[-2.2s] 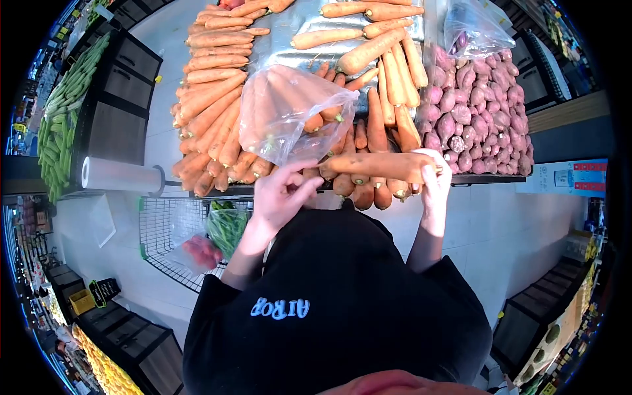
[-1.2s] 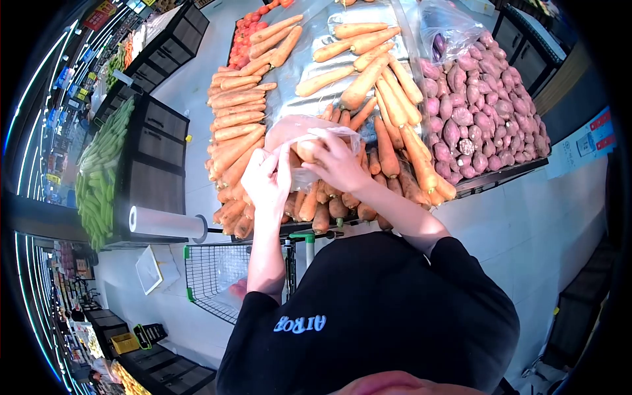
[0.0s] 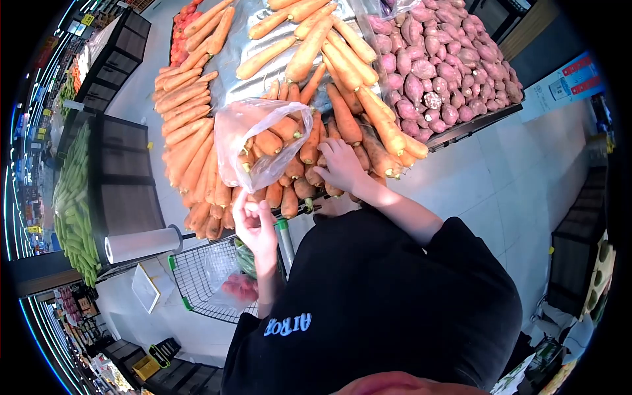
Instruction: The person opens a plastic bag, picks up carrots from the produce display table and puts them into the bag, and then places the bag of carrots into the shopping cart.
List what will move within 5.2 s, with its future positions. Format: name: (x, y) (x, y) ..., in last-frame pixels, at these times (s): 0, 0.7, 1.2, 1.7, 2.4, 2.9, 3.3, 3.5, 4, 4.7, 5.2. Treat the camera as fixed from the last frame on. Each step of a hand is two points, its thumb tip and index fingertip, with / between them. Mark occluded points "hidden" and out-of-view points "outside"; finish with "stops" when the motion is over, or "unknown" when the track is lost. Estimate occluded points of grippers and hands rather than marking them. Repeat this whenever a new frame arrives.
clear plastic bag of carrots: (260, 141) (260, 141) (260, 141) (260, 141) (260, 141) (260, 141) (261, 136) (264, 136) (251, 131) (235, 139) (230, 139)
orange carrot with dark spots: hidden hidden hidden (322, 131) (357, 137) (336, 173) (342, 145) (340, 135) (266, 117) (246, 124) (235, 131)
left hand: (264, 201)/(244, 187) (286, 208)/(277, 195) (291, 209)/(285, 197) (289, 210)/(285, 201) (303, 196)/(295, 181) (306, 185)/(302, 172) (247, 153)/(235, 145) (243, 129)/(234, 128) (208, 100)/(202, 105) (170, 119)/(172, 123) (175, 130)/(181, 130)
right hand: (317, 167)/(321, 149) (309, 164)/(307, 135) (312, 170)/(308, 137) (319, 142)/(316, 118) (407, 122)/(386, 115) (382, 148)/(358, 167) (377, 136)/(366, 140) (367, 129)/(361, 129) (270, 129)/(272, 100) (278, 121)/(294, 142) (257, 89)/(278, 110)

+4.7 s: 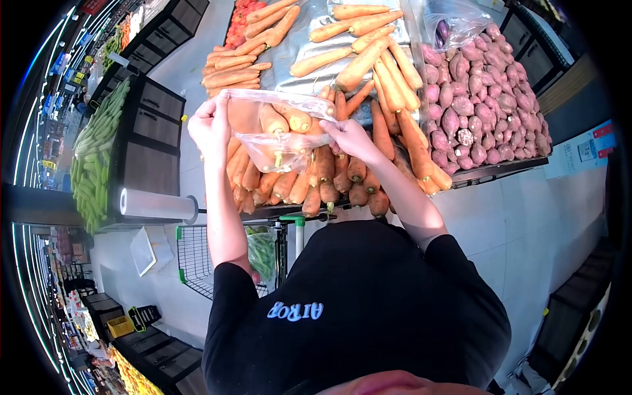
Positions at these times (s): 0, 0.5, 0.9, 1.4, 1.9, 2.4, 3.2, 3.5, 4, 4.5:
clear plastic bag of carrots: (278, 128) (276, 126) (309, 134) (315, 136) (304, 131) stops
large long orange carrot: (415, 143) (415, 143) (415, 143) (415, 143) (409, 130) (410, 133) (342, 172) (332, 171) (366, 160) (345, 133)
left hand: (224, 93)/(225, 97) (228, 104)/(233, 106) (262, 112)/(267, 109) (275, 111)/(281, 100) (255, 141)/(242, 128) (298, 203)/(296, 196) (304, 178)/(300, 162) (300, 183)/(294, 164) (303, 171)/(305, 166) (277, 100)/(270, 112)
right hand: (324, 122)/(332, 145) (313, 87)/(326, 111) (361, 132)/(363, 150) (415, 168)/(421, 181) (392, 159)/(402, 149) (417, 157)/(433, 140) (385, 194)/(395, 159) (383, 188)/(386, 157) (430, 166)/(423, 142) (380, 133)/(390, 114)

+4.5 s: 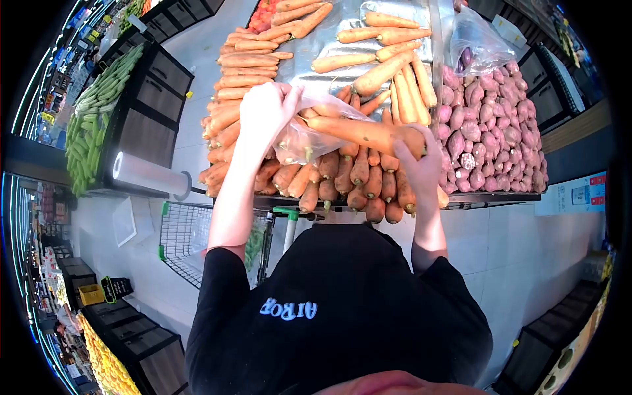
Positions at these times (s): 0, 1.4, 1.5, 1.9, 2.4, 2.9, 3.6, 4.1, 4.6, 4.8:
clear plastic bag of carrots: (316, 123) (299, 124) (299, 124) (299, 124) (304, 126) (275, 136) (197, 195) (194, 245) (200, 238) (200, 235)
large long orange carrot: (367, 134) (284, 146) (284, 146) (284, 146) (306, 139) (261, 156) (137, 247) (167, 263) (189, 247) (192, 241)
wire shopping cart with green trim: (212, 242) (189, 260) (198, 259) (209, 267) (216, 276) (206, 288) (199, 299) (197, 297) (186, 280) (181, 269)
left hand: (302, 89)/(292, 99) (267, 233)/(267, 226) (262, 259)/(262, 257) (271, 286)/(270, 283) (269, 305)/(273, 309) (264, 306)/(269, 310) (266, 305)/(273, 310) (268, 307)/(271, 313) (266, 310)/(263, 311) (262, 309)/(261, 309)
right hand: (396, 141)/(409, 125) (347, 95)/(352, 116) (332, 91)/(347, 110) (318, 128)/(332, 100) (335, 114)/(346, 99) (226, 95)/(229, 99) (110, 191)/(118, 197) (157, 241)/(166, 240) (195, 240)/(200, 234) (213, 242)/(219, 239)

